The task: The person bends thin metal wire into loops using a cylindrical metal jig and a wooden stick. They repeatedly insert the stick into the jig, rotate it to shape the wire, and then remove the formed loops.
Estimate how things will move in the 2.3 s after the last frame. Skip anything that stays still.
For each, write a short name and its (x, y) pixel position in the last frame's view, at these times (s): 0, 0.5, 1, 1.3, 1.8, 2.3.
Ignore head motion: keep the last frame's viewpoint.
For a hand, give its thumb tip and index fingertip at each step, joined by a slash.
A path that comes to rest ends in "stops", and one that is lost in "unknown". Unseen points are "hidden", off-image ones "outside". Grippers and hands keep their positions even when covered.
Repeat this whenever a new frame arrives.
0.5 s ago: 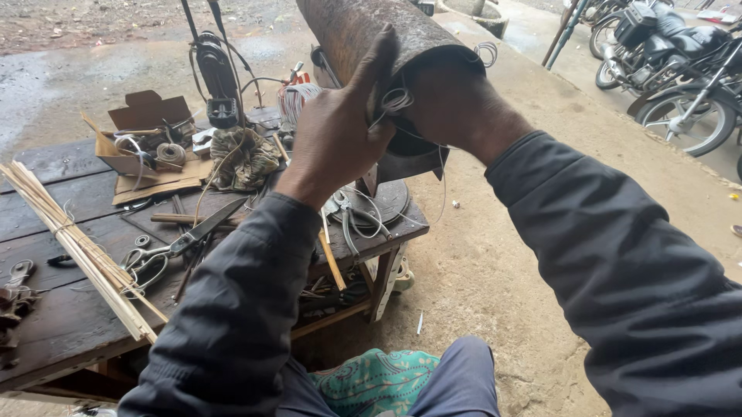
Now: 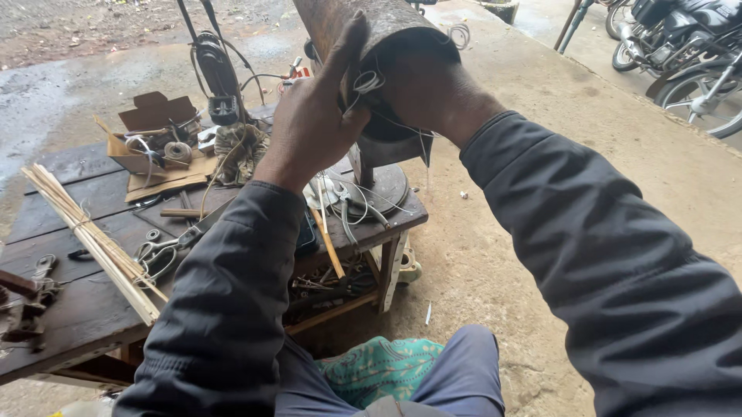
thin white wire: (420, 134) (422, 141) (414, 137) (420, 104) (400, 68) (402, 78)
left hand: (361, 110)/(353, 16) (362, 109)/(354, 19) (366, 113)/(354, 21) (366, 114)/(347, 23) (369, 114)/(346, 20) (359, 121)/(341, 28)
right hand: (371, 89)/(375, 73) (369, 91)/(376, 79) (385, 95)/(385, 78) (410, 153)/(404, 146) (385, 151)/(374, 111) (385, 134)/(378, 124)

